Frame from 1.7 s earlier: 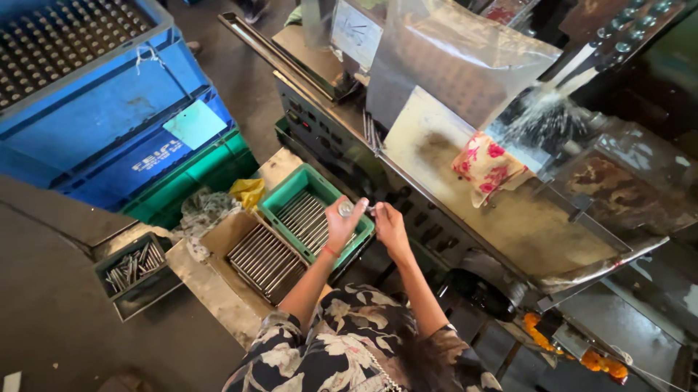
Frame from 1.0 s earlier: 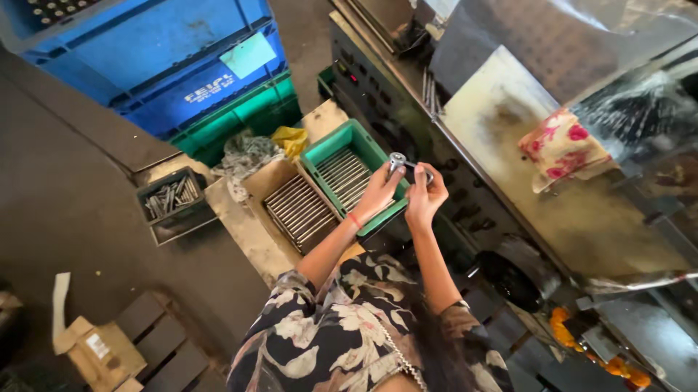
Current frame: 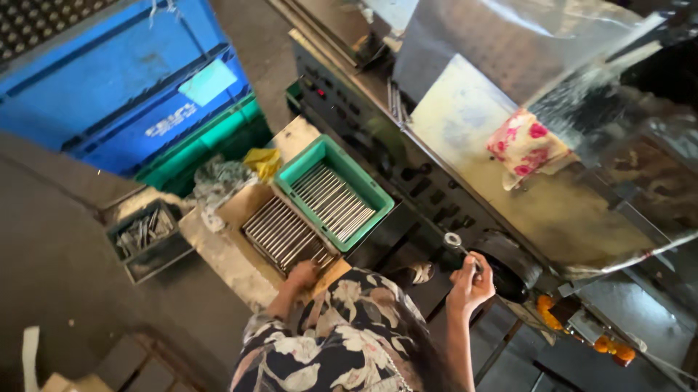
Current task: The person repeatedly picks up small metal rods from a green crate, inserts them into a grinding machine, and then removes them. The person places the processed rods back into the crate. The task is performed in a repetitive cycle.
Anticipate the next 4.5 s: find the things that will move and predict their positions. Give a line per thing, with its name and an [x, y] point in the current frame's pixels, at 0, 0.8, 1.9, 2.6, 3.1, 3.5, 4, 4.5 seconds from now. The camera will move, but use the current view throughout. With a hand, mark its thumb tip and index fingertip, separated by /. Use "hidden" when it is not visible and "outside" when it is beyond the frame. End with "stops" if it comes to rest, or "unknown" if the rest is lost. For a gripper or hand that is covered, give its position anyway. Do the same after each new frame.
steel ring clamp with screw handle: [456, 243] [438, 266] [436, 227] [430, 261] [439, 241] [446, 258] [457, 257] [441, 251]
small steel rod: hidden hidden [409, 221] [415, 263] [403, 265] [439, 262] [415, 277] [404, 273]
left hand: [322, 259]/[320, 259] [326, 273]/[328, 268] [408, 224]/[411, 225] [435, 276]/[438, 257] [451, 253]/[444, 248] [468, 273]/[460, 265] [465, 262]/[461, 260] [457, 258]/[445, 256]
right hand: [469, 257]/[470, 254] [450, 280]/[454, 274] [453, 243]/[453, 236] [453, 255]/[439, 267] [448, 262]/[457, 257] [461, 282]/[466, 271] [454, 292]/[445, 290] [451, 275]/[433, 287]

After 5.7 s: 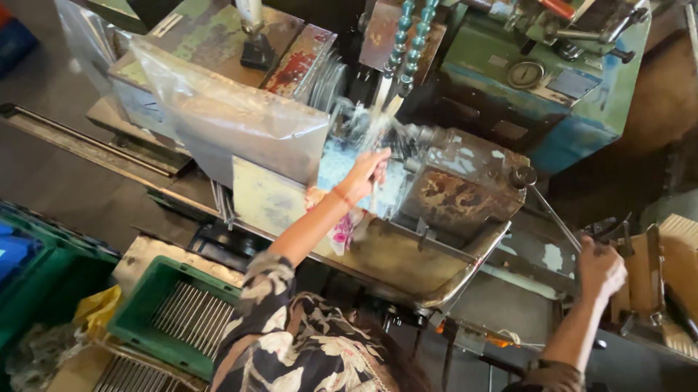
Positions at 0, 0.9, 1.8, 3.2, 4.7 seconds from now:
steel ring clamp with screw handle: hidden hidden [372, 106] [351, 103] [352, 106]
small steel rod: [375, 187] [388, 143] [389, 136] [376, 113] [385, 110]
small steel rod: hidden hidden [394, 120] [385, 107] [381, 114]
left hand: [391, 149]/[383, 157] [390, 101]/[385, 103] [400, 97]/[391, 95] [381, 91]/[366, 87] [380, 89]/[365, 91]
right hand: [581, 233]/[592, 246] [603, 231]/[593, 246] [608, 233]/[597, 246] [611, 228]/[599, 242] [580, 246]/[584, 260]

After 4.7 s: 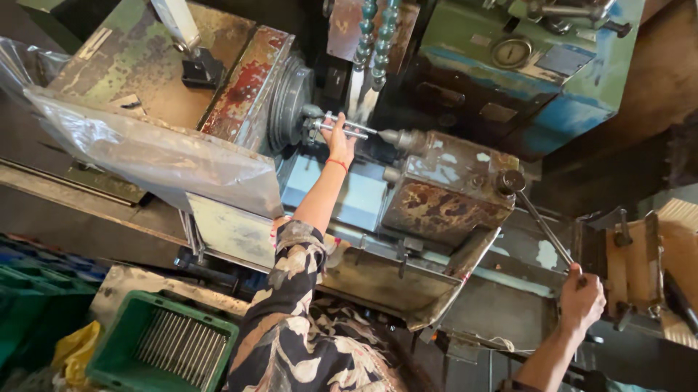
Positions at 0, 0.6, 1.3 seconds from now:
small steel rod: [353, 125] [340, 131] [340, 131]
small steel rod: [348, 132] [366, 135] [237, 302]
steel ring clamp with screw handle: [328, 119] [337, 106] [239, 297]
long steel tailstock lever: [546, 231] [559, 239] [559, 239]
left hand: [342, 105]/[328, 106] [357, 98]/[351, 108] [249, 294]/[253, 302]
right hand: [573, 265]/[578, 278] [469, 331]/[460, 332] [390, 259]/[409, 262]

